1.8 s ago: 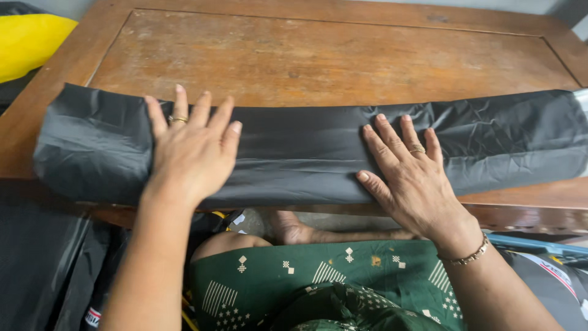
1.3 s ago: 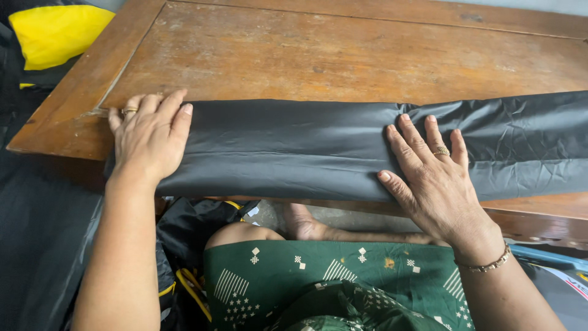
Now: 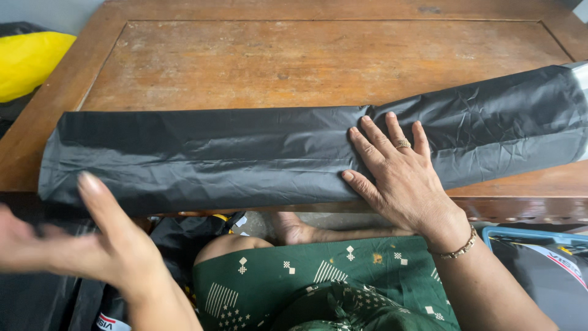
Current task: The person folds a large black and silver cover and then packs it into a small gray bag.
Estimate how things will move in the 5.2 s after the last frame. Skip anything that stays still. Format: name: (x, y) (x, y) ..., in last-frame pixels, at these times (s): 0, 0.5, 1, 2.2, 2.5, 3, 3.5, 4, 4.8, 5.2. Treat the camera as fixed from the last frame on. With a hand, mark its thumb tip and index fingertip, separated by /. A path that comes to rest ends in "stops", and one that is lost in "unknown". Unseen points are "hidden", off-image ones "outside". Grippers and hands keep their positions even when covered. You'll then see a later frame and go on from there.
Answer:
black and silver cover: (335, 154) (334, 155) (334, 153) (465, 105) (499, 101) (506, 111) (482, 125) (468, 127) (416, 105) (404, 99)
left hand: (93, 180)/(28, 203) (192, 186)/(186, 188) (189, 174)/(176, 195) (480, 164)/(533, 91) (534, 175)/(541, 89) (468, 107)/(442, 58) (350, 159)/(349, 161) (326, 154)/(318, 143) (300, 142)/(274, 115) (375, 167)/(334, 103)
right hand: (347, 181)/(353, 136) (345, 181)/(353, 135) (332, 221)/(356, 134) (336, 222)/(333, 195) (348, 219)/(363, 202) (353, 225)/(349, 194) (398, 268)/(385, 241) (384, 292)/(375, 239) (393, 270)/(377, 203) outside/(543, 67)

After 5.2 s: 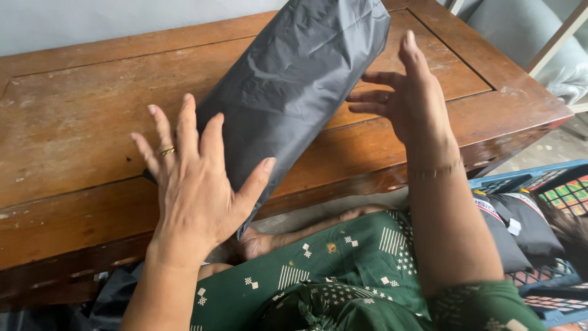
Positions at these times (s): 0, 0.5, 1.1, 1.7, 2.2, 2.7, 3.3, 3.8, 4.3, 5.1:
black and silver cover: (280, 101) (267, 100) (253, 95) (249, 102) (245, 108) (245, 108) (245, 111) (246, 111) (247, 110) (251, 96)
left hand: (268, 167)/(221, 119) (287, 171)/(235, 107) (293, 169)/(220, 104) (294, 163)/(224, 102) (296, 161)/(227, 103) (294, 157)/(221, 105) (294, 154)/(220, 108) (295, 156)/(218, 113) (296, 155)/(218, 114) (277, 118)/(220, 109)
right hand: (406, 46)/(391, 50) (329, 6)/(321, 14) (298, 5)/outside (295, 8)/(305, 4) (269, 21)/(263, 13) (206, 71)/(212, 57) (209, 81)/(213, 67) (210, 85)/(213, 69) (210, 85)/(213, 70) outside/(318, 11)

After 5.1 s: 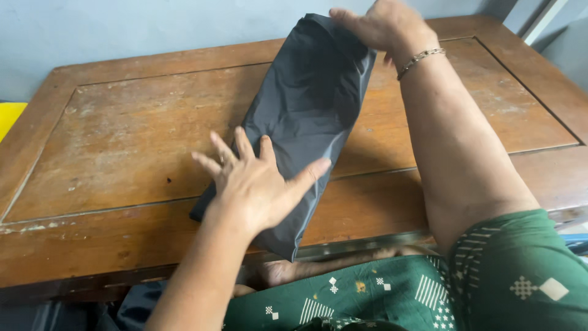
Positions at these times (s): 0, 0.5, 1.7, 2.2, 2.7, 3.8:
black and silver cover: (296, 129) (293, 125) (284, 128) (278, 90) (324, 62) (314, 270)
left hand: (323, 163)/(263, 139) (357, 152)/(314, 88) (278, 82)/(259, 99) (264, 16)/(270, 0) (198, 38)/(164, 2) outside/(252, 275)
right hand: (331, 16)/(376, 43) (325, 33)/(339, 28) (322, 54)/(323, 52) unknown

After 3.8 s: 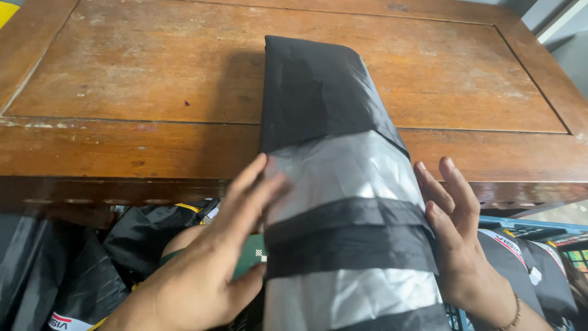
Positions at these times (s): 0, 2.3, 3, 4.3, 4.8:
black and silver cover: (338, 184) (364, 137) (333, 144) (349, 148) (331, 145)
left hand: (270, 271)/(281, 181) (197, 225)/(264, 167) (415, 207)/(426, 124) (438, 152)/(434, 124) (427, 113)/(412, 96)
right hand: (402, 258)/(425, 216) (555, 47)/outside (572, 113)/outside (435, 138)/(428, 96) outside

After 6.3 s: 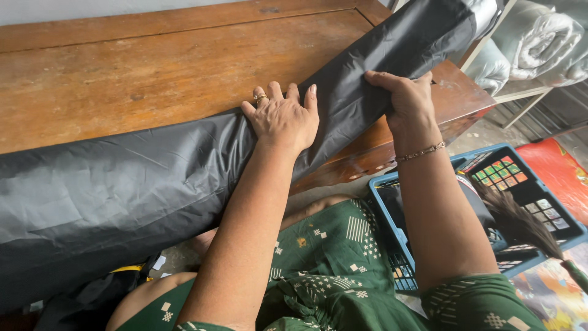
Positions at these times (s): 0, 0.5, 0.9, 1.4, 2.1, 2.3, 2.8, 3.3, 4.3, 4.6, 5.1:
black and silver cover: (243, 158) (245, 158) (247, 148) (226, 145) (214, 170) (212, 168) (211, 172) (214, 174) (203, 176) (188, 189) (179, 180)
left hand: (313, 90)/(294, 96) (319, 96)/(287, 96) (166, 56)/(231, 46) (467, 32)/outside (269, 118)/(255, 105) (266, 112)/(250, 102) (264, 132)/(245, 130) (253, 124)/(241, 127) (218, 118)/(207, 123) (153, 171)/(141, 148) outside
right hand: (363, 74)/(398, 67) (383, 95)/(399, 61) (382, 124)/(362, 115) (393, 145)/(391, 150) (386, 143)/(366, 104) (384, 143)/(360, 107) (384, 157)/(368, 102) (265, 170)/(260, 125) (223, 231)/(215, 158) (219, 228)/(199, 176) (235, 188)/(209, 150)

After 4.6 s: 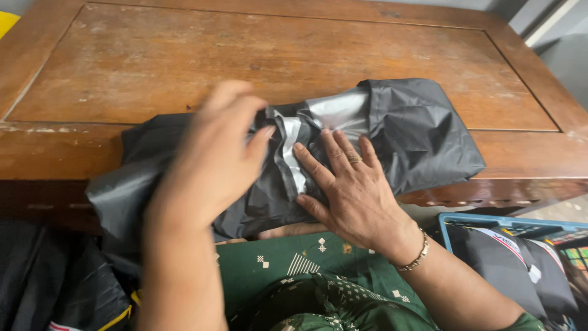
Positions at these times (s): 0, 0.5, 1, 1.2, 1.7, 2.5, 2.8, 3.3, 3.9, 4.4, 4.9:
black and silver cover: (285, 161) (288, 150) (310, 139) (311, 147) (326, 163) (363, 167) (365, 173) (401, 157) (406, 152) (413, 155) (392, 139)
left hand: (269, 136)/(264, 113) (136, 171)/(141, 152) (161, 149)/(133, 131) (171, 170)/(135, 147) (212, 254)/(195, 212) (333, 178)/(349, 172) (335, 180)/(345, 177) (329, 151)/(350, 152) (353, 226)/(357, 178) (360, 224)/(361, 182) (341, 175)/(327, 199)
right hand: (299, 204)/(298, 153) (326, 174)/(318, 132) (343, 149)/(316, 146) (327, 195)/(319, 153) (362, 184)/(340, 161) (404, 202)/(388, 178) (363, 272)/(338, 254) (433, 225)/(435, 202) (450, 239)/(464, 201) (486, 253)/(526, 84) (448, 110)/(446, 98)

